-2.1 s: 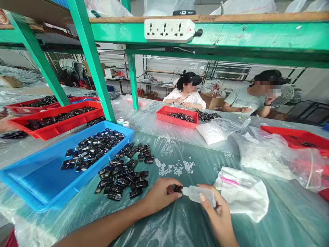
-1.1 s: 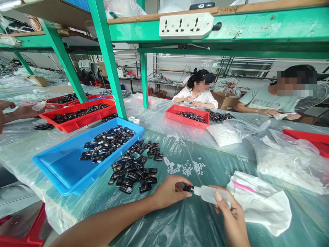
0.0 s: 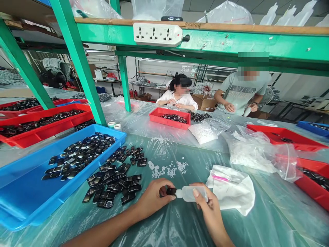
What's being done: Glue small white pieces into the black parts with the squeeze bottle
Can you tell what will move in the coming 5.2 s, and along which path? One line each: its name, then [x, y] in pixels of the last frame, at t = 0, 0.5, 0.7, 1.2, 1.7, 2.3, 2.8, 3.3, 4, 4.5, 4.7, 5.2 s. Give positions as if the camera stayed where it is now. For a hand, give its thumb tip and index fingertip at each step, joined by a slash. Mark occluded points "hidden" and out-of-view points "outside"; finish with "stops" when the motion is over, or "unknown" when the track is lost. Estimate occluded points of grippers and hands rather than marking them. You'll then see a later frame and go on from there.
translucent squeeze bottle: [192, 194] [196, 189] [195, 189] [198, 185] [207, 175] [203, 175] stops
pink-handled needle tool: [222, 179] [222, 179] [222, 179] [222, 179] [222, 179] [220, 178] [234, 172] [210, 202] [199, 207] [194, 227] [202, 215] [199, 207]
left hand: [175, 197]/[175, 192] [175, 199]/[175, 190] [176, 198]/[176, 192] [175, 197]/[178, 192] [177, 199]/[177, 196] [177, 198]/[178, 197] [177, 198]/[179, 196] [177, 200]/[182, 196] stops
right hand: [194, 191]/[190, 190] [203, 183]/[193, 185] [203, 184]/[193, 186] [206, 183]/[199, 186] [203, 178]/[207, 171] [226, 180]/[220, 175] [234, 176]/[232, 170] [205, 205]/[203, 201] [193, 208]/[189, 204] [190, 221]/[181, 219] [194, 214]/[190, 210] [193, 209]/[188, 205]

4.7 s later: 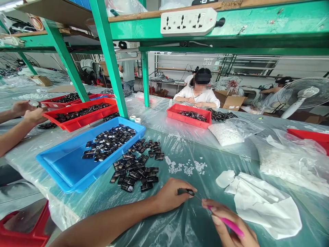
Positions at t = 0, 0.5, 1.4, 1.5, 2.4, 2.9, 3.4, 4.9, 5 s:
pink-handled needle tool: [226, 221] [223, 211] [255, 216] [256, 198] [253, 193] stops
small black plastic part: [188, 192] [188, 192] [188, 190] [188, 191] [194, 207] [193, 205] [192, 194] [195, 184] [194, 184]
small white piece: hidden hidden hidden hidden hidden hidden [192, 166] [197, 182] [196, 181]
left hand: [191, 195]/[200, 193] [191, 195]/[200, 193] [192, 194]/[198, 191] [193, 195]/[198, 193] [197, 215]/[203, 210] [196, 214]/[202, 208] [197, 203]/[199, 199] unknown
right hand: [216, 217]/[212, 211] [214, 212]/[210, 206] [238, 208]/[234, 200] [247, 196]/[243, 186] [192, 173]/[183, 169] [180, 166]/[177, 165] [195, 169]/[190, 164] [197, 193]/[196, 178] [198, 192]/[197, 176]

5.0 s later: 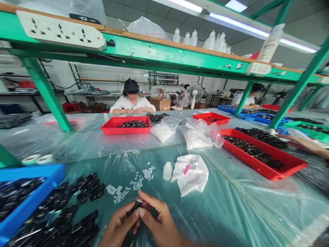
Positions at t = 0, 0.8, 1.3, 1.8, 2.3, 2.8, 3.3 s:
small black plastic part: [137, 205] [137, 220] [143, 231] [136, 218] [137, 212] [140, 210] [139, 210]
small white piece: [139, 200] hidden hidden hidden [140, 209] [142, 204] [142, 205]
left hand: [142, 208]/[146, 213] [146, 231]/[149, 210] [149, 241]/[155, 221] [142, 221]/[148, 209] [139, 217]/[148, 206] [138, 219]/[149, 204] [137, 218]/[148, 208]

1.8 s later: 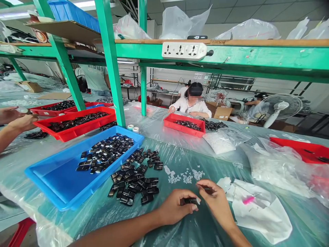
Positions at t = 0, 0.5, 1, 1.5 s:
right hand: [198, 186]/[196, 187] [203, 199]/[199, 192] [200, 201]/[198, 193] [199, 203]/[197, 194]

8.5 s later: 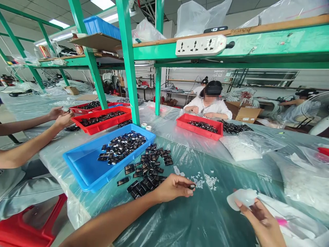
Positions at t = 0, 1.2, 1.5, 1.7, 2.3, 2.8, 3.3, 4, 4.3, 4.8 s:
translucent squeeze bottle: [242, 199] [223, 213] [224, 214] [224, 214] [219, 218] [223, 217] [222, 215] [226, 214] [223, 217] [223, 218]
small black plastic part: [191, 187] [194, 200] [194, 201] [194, 201] [191, 204] [192, 201] [193, 200] stops
left hand: [195, 194]/[197, 188] [201, 209]/[203, 201] [200, 209]/[203, 201] [200, 209]/[202, 202] [198, 213]/[199, 205] [199, 207]/[206, 200] [199, 208]/[204, 199] [201, 208]/[203, 201] [201, 212]/[203, 202] [200, 212]/[202, 202]
right hand: [238, 201]/[240, 194] [227, 206]/[220, 206] [227, 209]/[223, 207] [226, 209]/[223, 207] [220, 218]/[219, 211] [223, 214]/[223, 210] [223, 213]/[222, 209] [229, 209]/[224, 208] [222, 215]/[223, 211] [223, 215]/[223, 211]

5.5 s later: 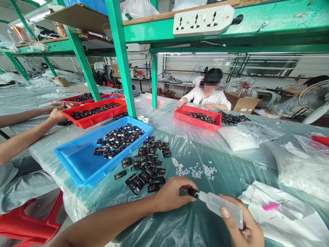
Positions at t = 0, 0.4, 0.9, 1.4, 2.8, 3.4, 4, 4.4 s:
translucent squeeze bottle: [223, 208] [222, 207] [237, 189] [240, 190] stops
pink-handled needle tool: [272, 207] [272, 207] [272, 207] [272, 207] [240, 215] [231, 216] hidden hidden
small black plastic part: [193, 193] [193, 193] [194, 193] [191, 194] [194, 200] [194, 201] [193, 199] [194, 199]
left hand: [198, 201]/[201, 193] [198, 200]/[201, 193] [199, 204]/[200, 194] [201, 207]/[196, 203] [201, 210]/[205, 204] [201, 211]/[206, 205] [201, 209]/[205, 202] [201, 208]/[205, 202]
right hand: [222, 205]/[221, 201] [226, 202]/[221, 200] [233, 195]/[231, 185] [239, 194]/[241, 184] [239, 215]/[231, 215] [226, 216]/[220, 217] unknown

